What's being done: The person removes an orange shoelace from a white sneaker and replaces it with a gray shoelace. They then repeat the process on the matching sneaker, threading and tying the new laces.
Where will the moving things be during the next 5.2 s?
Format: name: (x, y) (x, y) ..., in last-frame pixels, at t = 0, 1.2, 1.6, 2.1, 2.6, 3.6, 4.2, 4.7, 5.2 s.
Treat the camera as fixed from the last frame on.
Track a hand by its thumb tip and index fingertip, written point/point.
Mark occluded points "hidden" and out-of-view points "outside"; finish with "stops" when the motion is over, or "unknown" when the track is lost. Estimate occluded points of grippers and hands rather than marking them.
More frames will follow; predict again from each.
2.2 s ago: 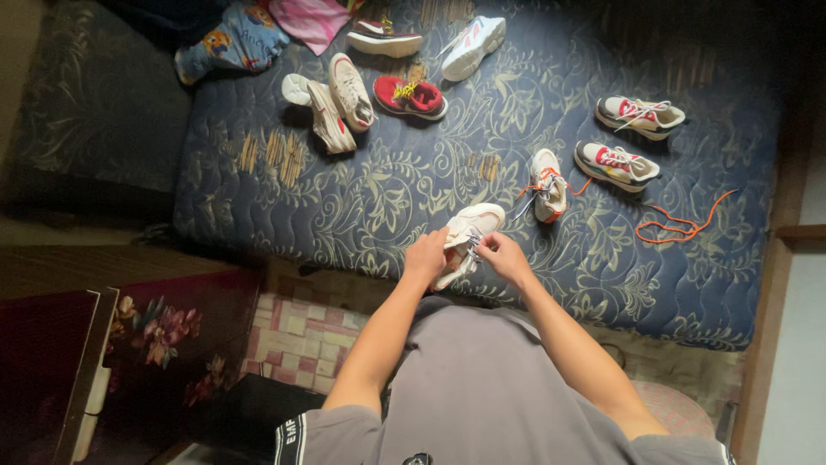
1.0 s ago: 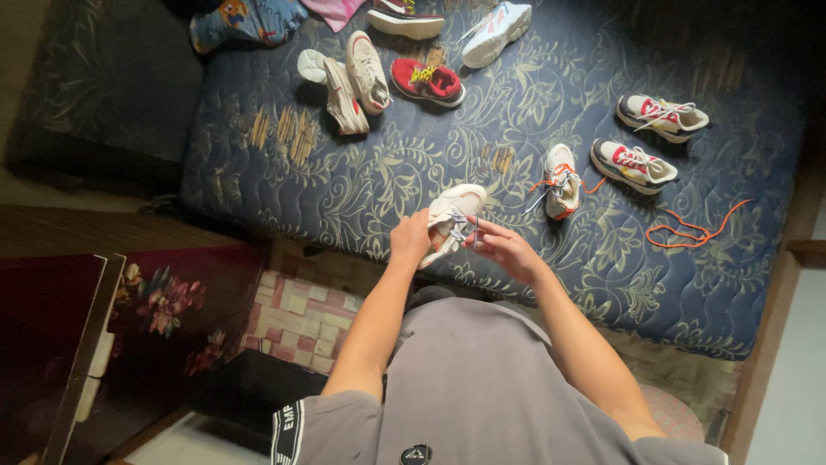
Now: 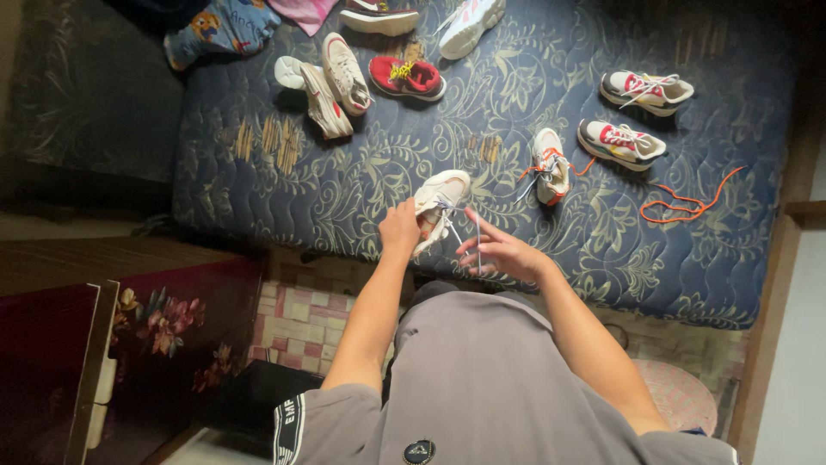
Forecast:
white sneaker with orange tabs: (439, 204) (453, 201) (448, 212) (453, 217) (445, 221) (441, 221) (429, 212) (442, 218) (418, 214)
left hand: (415, 217)/(412, 206) (425, 221)/(429, 198) (419, 226)/(423, 204) (440, 231)/(434, 211) (430, 240)/(424, 218) (421, 231)/(422, 218) (407, 225)/(403, 212) (420, 228)/(418, 214) (394, 229)/(393, 212)
right hand: (474, 243)/(464, 206) (457, 212)/(461, 207) (459, 207)/(465, 208) (458, 218)/(460, 214) (460, 214)/(462, 212) (452, 219)/(450, 217) (469, 212)/(468, 197) (463, 201)/(462, 196) (514, 233)/(524, 240)

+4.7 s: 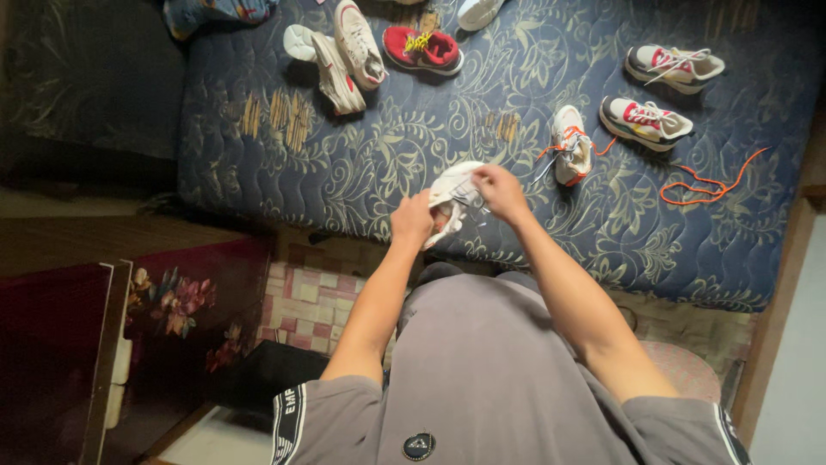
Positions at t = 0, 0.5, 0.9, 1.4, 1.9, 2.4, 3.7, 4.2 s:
white sneaker with orange tabs: (452, 198) (427, 193) (457, 193) (466, 217) (465, 219) (475, 206) (416, 211) (398, 200)
gray shoelace: (467, 200) (474, 204) (467, 197) (490, 190) (474, 205) (487, 188) (424, 196) (403, 187)
left hand: (429, 208)/(428, 193) (402, 208)/(402, 191) (427, 207)/(430, 186) (435, 223)/(440, 207) (439, 226)/(442, 216) (448, 222)/(452, 202) (392, 226)/(390, 211) (384, 219)/(372, 203)
right hand: (475, 180)/(473, 175) (525, 213)/(534, 221) (475, 200)/(477, 192) (513, 170)/(522, 164) (478, 221)/(484, 218) (479, 211)/(484, 214) (440, 195)/(442, 188) (414, 181)/(420, 178)

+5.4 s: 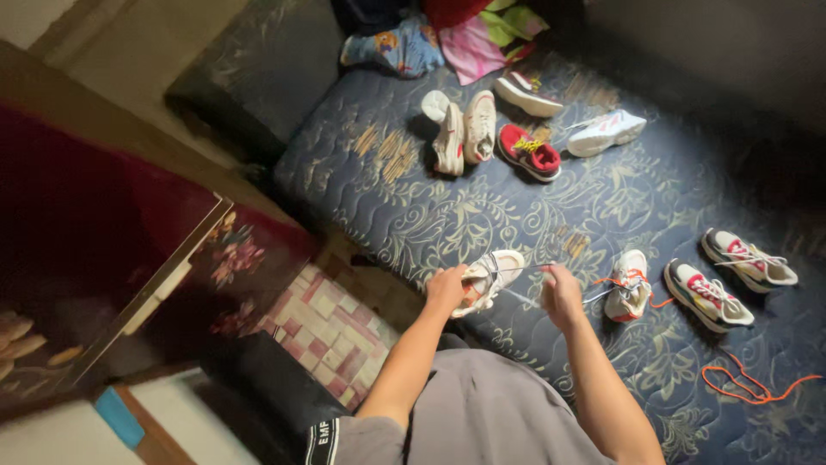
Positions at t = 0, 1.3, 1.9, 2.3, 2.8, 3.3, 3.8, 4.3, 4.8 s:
white sneaker with orange tabs: (485, 279) (487, 285) (521, 303) (527, 312) (528, 313) (528, 311) (527, 313) (520, 326) (537, 308)
gray shoelace: (511, 291) (534, 282) (532, 295) (542, 304) (538, 305) (538, 303) (537, 308) (527, 323) (542, 296)
left hand: (461, 285)/(465, 271) (464, 281)/(466, 275) (492, 300)/(503, 287) (499, 309)/(510, 298) (498, 309)/(511, 302) (503, 307)/(514, 297) (501, 309)/(513, 298) (503, 318)/(515, 309) (511, 305)/(520, 297)
right hand: (553, 265)/(542, 270) (613, 285)/(613, 277) (536, 309)/(542, 302) (551, 306)/(552, 300) (544, 318)/(546, 315) (541, 315)/(546, 315) (542, 318)/(547, 314) (532, 329)/(535, 325) (555, 313)/(559, 314)

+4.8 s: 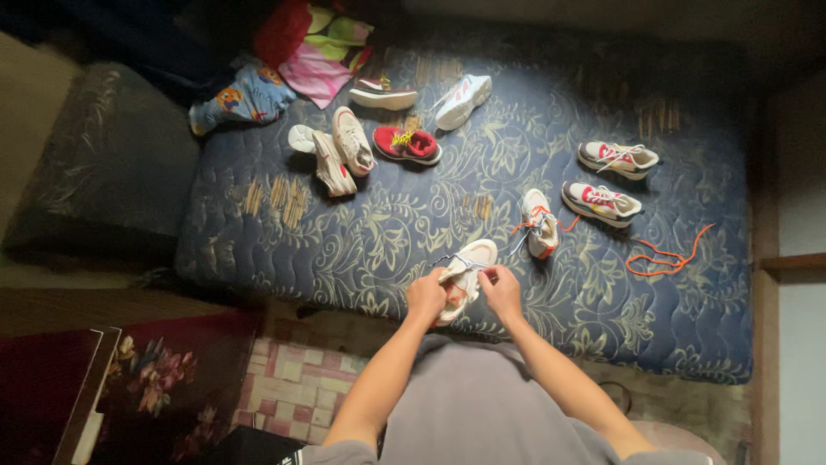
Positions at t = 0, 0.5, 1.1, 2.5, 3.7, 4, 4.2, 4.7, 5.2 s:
white sneaker with orange tabs: (465, 276) (470, 286) (459, 300) (421, 281) (450, 253) (435, 280) (451, 272) (479, 252) (536, 246)
gray shoelace: (465, 264) (489, 275) (463, 298) (482, 320) (531, 240) stops
left hand: (441, 284)/(446, 273) (440, 290)/(450, 275) (429, 300)/(437, 287) (403, 295)/(400, 286) (451, 277)/(421, 255) (408, 279)/(397, 264) (421, 299)/(412, 282) (462, 293)/(445, 284) (520, 290)/(501, 277)
right hand: (482, 273)/(487, 273) (490, 274)/(484, 280) (476, 310)/(483, 314) (504, 322)/(506, 328) (485, 289)/(480, 268) (487, 273)/(471, 262) (489, 245)/(492, 235) (476, 294)/(488, 280) (534, 290)/(550, 275)

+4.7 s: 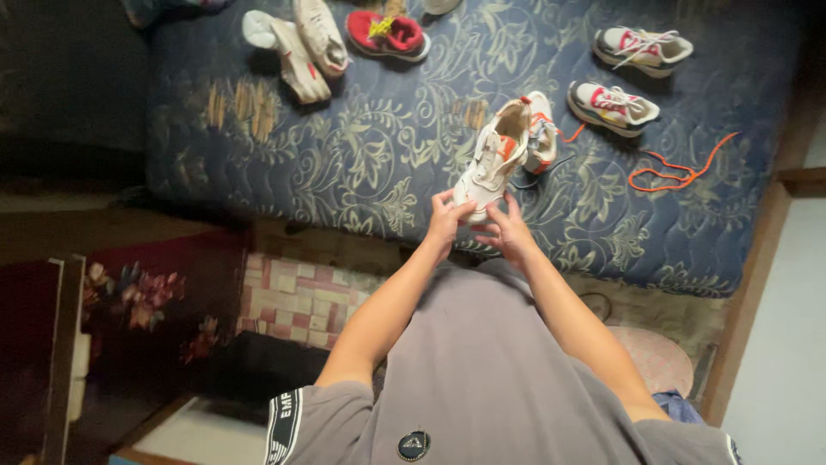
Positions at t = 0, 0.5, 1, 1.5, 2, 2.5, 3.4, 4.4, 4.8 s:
white sneaker with orange tabs: (494, 158) (643, 146) outside outside (787, 122) stops
white sneaker with orange and gray laces: (541, 133) (541, 133) (541, 133) (541, 133) (531, 83) (526, 111) (512, 74) (516, 76) (518, 85)
orange shoelace: (546, 125) (546, 125) (546, 125) (546, 125) (546, 125) (539, 93) (513, 75) (533, 64) (542, 67)
left hand: (472, 204)/(453, 194) (536, 202)/(516, 186) (545, 134)/(541, 135) (577, 84)/(570, 83) (553, 83)/(548, 60) (515, 120)/(511, 117) (458, 97)/(446, 77) (515, 98)/(498, 54) (506, 102)/(500, 62)
right hand: (489, 205)/(501, 190) (552, 203)/(571, 186) (636, 178)/(632, 173) (664, 167)/(662, 162) (623, 169)/(635, 178) (547, 139)/(551, 140) (509, 127)/(527, 111) (544, 77)/(547, 75) (540, 75)/(539, 81)

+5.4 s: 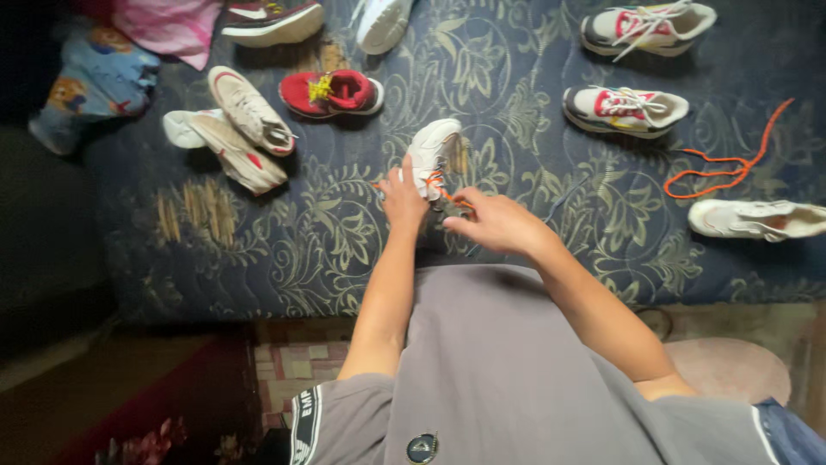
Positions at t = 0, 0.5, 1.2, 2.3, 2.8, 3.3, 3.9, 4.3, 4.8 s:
white sneaker with orange and gray laces: (431, 168) (424, 151) (442, 168) (430, 160) (449, 161) (459, 171) (411, 172) (444, 164) (452, 169)
orange shoelace: (444, 192) (442, 174) (468, 168) (431, 176) (442, 185) (427, 188) (423, 172) (429, 177) (435, 188)
left hand: (429, 196)/(411, 155) (434, 181)/(401, 150) (434, 198)/(420, 162) (434, 190)/(409, 163) (450, 195)/(427, 164) (436, 189)/(430, 176) (395, 200)/(391, 189) (413, 189)/(414, 176) (421, 195)/(425, 183)
right hand: (449, 229)/(456, 207) (476, 207)/(456, 159) (522, 117)/(509, 134) (448, 201)/(449, 192) (445, 195)/(451, 187) (464, 164)/(459, 172) (493, 164)/(494, 171) (457, 175)/(458, 171) (458, 170)/(465, 166)

